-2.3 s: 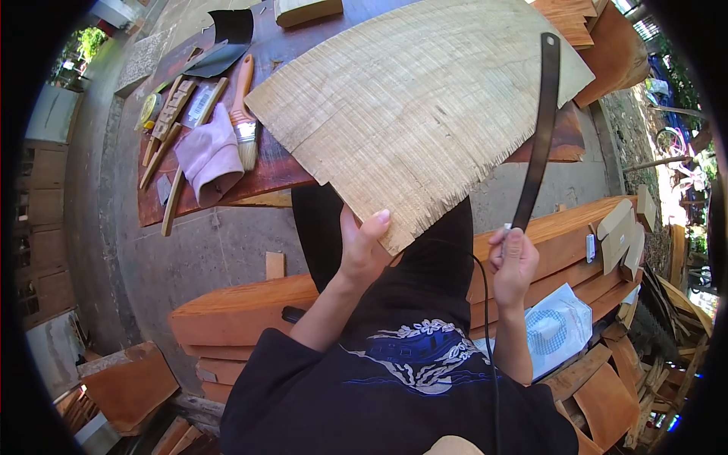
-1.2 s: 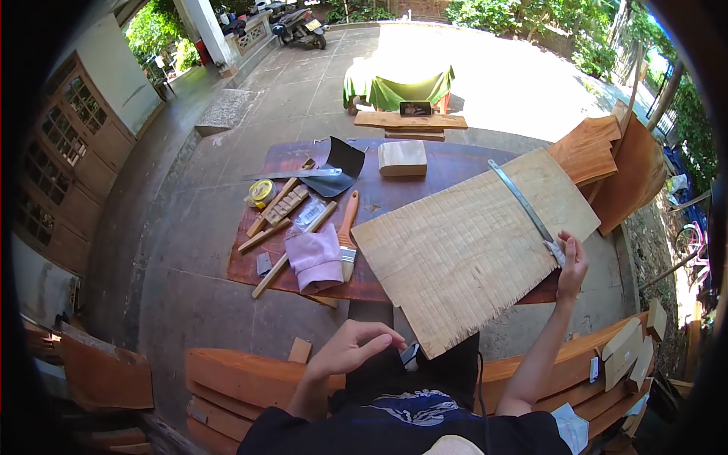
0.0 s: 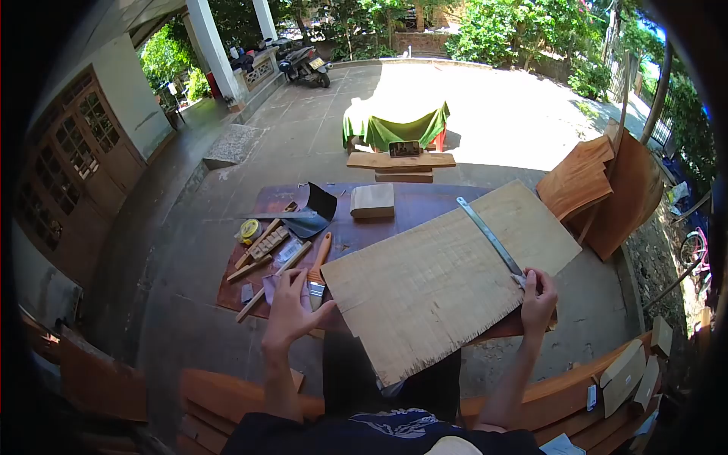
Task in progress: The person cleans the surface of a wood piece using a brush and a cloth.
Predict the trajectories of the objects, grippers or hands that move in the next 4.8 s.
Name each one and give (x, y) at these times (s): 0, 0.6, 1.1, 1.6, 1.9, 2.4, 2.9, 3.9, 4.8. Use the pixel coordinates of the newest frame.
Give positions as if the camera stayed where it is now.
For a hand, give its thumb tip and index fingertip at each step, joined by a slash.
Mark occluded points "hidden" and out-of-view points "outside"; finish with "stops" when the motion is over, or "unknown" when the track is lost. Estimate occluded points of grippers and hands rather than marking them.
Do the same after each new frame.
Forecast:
orange-handled paintbrush: (318, 268) (303, 251) (317, 238) (368, 269) (450, 328) (437, 363) (428, 376) (432, 374) (432, 366)
left hand: (330, 304)/(306, 269) (314, 277)/(294, 259) (327, 264)/(304, 237) (371, 295)/(353, 263) (425, 345)/(434, 315) (394, 306)/(392, 282) (382, 298)/(387, 280) (377, 297)/(384, 280) (374, 296)/(383, 281)
right hand: (533, 274)/(530, 272) (532, 275)/(528, 272) (533, 274)/(528, 272) (531, 282)/(536, 264) (464, 334)/(459, 307) (432, 367)/(435, 359) (426, 386)/(437, 384) (421, 385)/(431, 383) (418, 378)/(433, 374)

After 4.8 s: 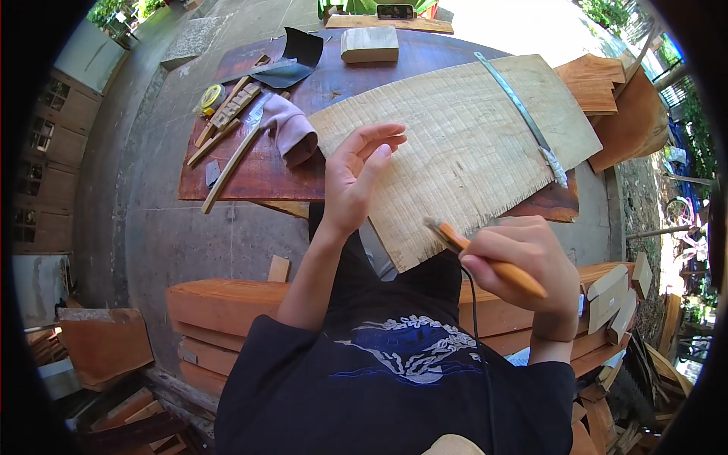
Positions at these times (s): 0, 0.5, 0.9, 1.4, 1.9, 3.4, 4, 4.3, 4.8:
orange-handled paintbrush: (469, 248) (445, 272) (466, 270) (531, 227) (515, 244) (481, 287) (493, 253) (520, 270) (547, 243)
right hand: (460, 265)/(477, 259) (445, 270)/(443, 260) (474, 263)/(484, 265) (513, 235)/(515, 236) (504, 253)/(513, 257) (469, 287)/(477, 285) (487, 270)/(493, 269) (504, 262)/(509, 261) (537, 242)/(539, 244)

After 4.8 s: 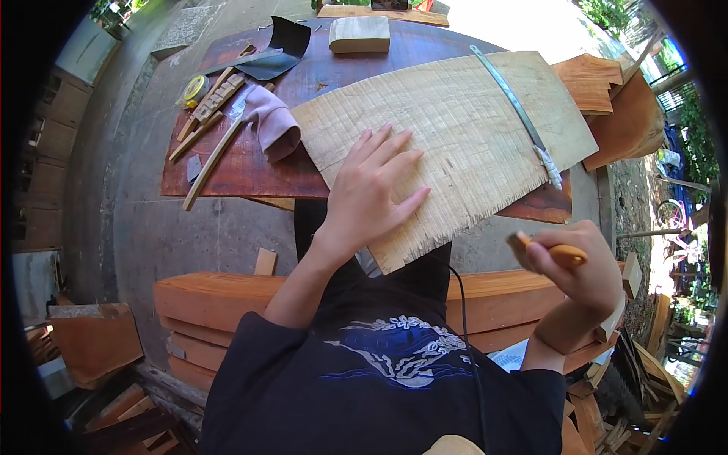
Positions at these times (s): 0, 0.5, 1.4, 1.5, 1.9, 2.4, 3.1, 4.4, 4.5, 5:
orange-handled paintbrush: (540, 249) (583, 157) (566, 191) (593, 188) (587, 202) (582, 194) (489, 265) (501, 216) (483, 189) (375, 134)
left hand: (421, 188)/(419, 154) (421, 188)/(418, 152) (424, 191)/(423, 153) (423, 192)/(423, 155) (424, 191)/(424, 154) (421, 189)/(423, 152) (419, 186)/(423, 152) (362, 212)/(358, 181) (353, 226)/(346, 195) (284, 230)/(262, 206)
right hand: (530, 248)/(532, 249) (571, 168)/(579, 161) (575, 185)/(565, 193) (595, 179)/(590, 187) (588, 188)/(585, 197) (578, 190)/(572, 198) (505, 265)/(498, 252) (489, 210)/(491, 209) (462, 189)/(465, 185) (362, 139)/(373, 133)

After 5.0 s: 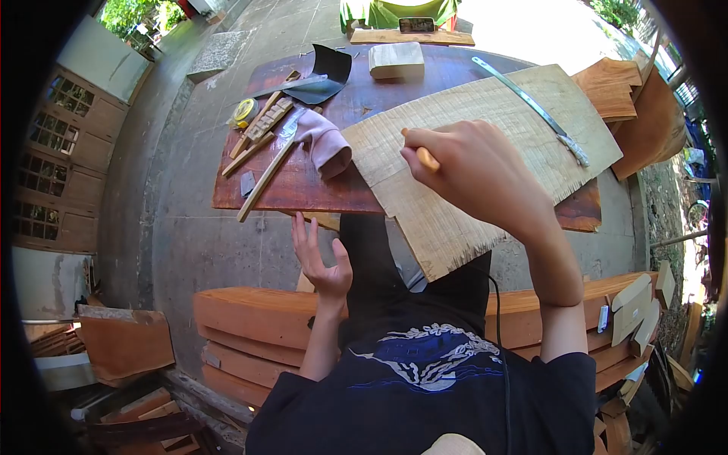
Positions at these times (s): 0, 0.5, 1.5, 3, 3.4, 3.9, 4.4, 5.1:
orange-handled paintbrush: (421, 152) (410, 134) (368, 132) (498, 227) (538, 234) (613, 196) (622, 140) (569, 76)
pink cloth: (323, 143) (323, 143) (304, 158) stops
left hand: (335, 242)/(315, 219) (326, 238)/(312, 214) (316, 205)/(301, 177) (444, 281)/(433, 242) (448, 273)/(437, 246) (421, 269)/(411, 244) (414, 265)/(407, 241) (414, 264)/(407, 239)
right hand: (410, 157)/(419, 151) (395, 136)/(415, 139) (358, 146)/(370, 144) (493, 231)/(493, 229) (547, 225)/(539, 227) (617, 190)/(605, 194) (628, 132)/(625, 145) (573, 66)/(569, 81)

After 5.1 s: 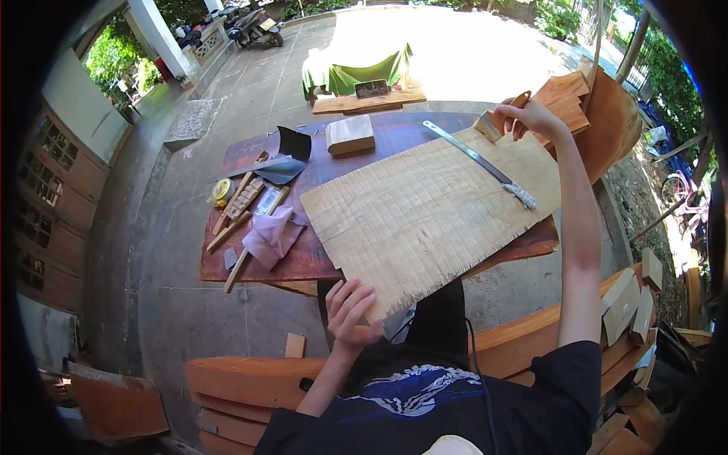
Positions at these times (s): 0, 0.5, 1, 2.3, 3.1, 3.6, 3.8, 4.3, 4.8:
orange-handled paintbrush: (502, 117) (342, 207) (371, 157) (400, 302) (462, 286) (503, 261) (420, 323) (421, 315) (498, 267)
left hand: (380, 315)/(371, 295) (378, 315)/(369, 295) (377, 315)/(369, 295) (378, 313)/(369, 293) (373, 320)/(367, 295) (370, 322)/(367, 295) stops
right hand: (503, 107)/(502, 121) (347, 212)/(350, 210) (366, 161)/(379, 166) (412, 310)/(408, 301) (468, 287)/(465, 287) (499, 259)/(495, 261) (431, 325)/(426, 322) (423, 322)/(420, 318) (490, 271)/(487, 267)

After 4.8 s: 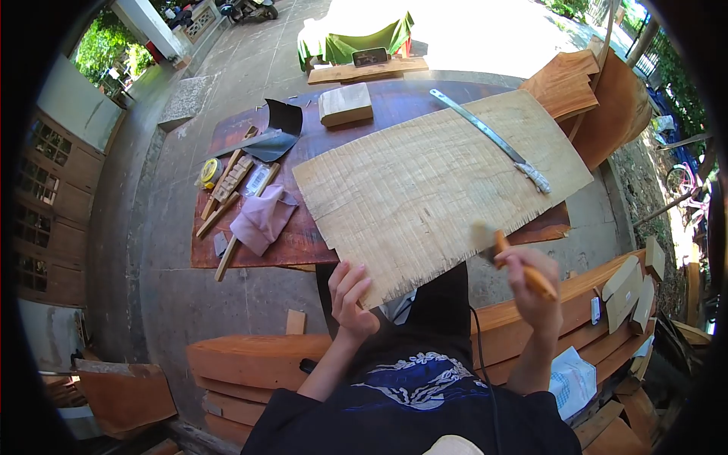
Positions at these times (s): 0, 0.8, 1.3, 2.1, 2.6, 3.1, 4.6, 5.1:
orange-handled paintbrush: (512, 258) (525, 257) (407, 316) (293, 222) (280, 167) stops
left hand: (365, 310)/(365, 279) (364, 309)/(365, 279) (404, 309)/(375, 284) (324, 249)/(279, 217) (298, 192)/(272, 187) (299, 194)/(270, 179) (214, 196)/(205, 188) (237, 226)/(225, 226)
right hand: (503, 262)/(500, 257) (526, 253)/(517, 257) (410, 325)/(395, 315) (576, 188)/(584, 183) (570, 188)/(578, 184) stops

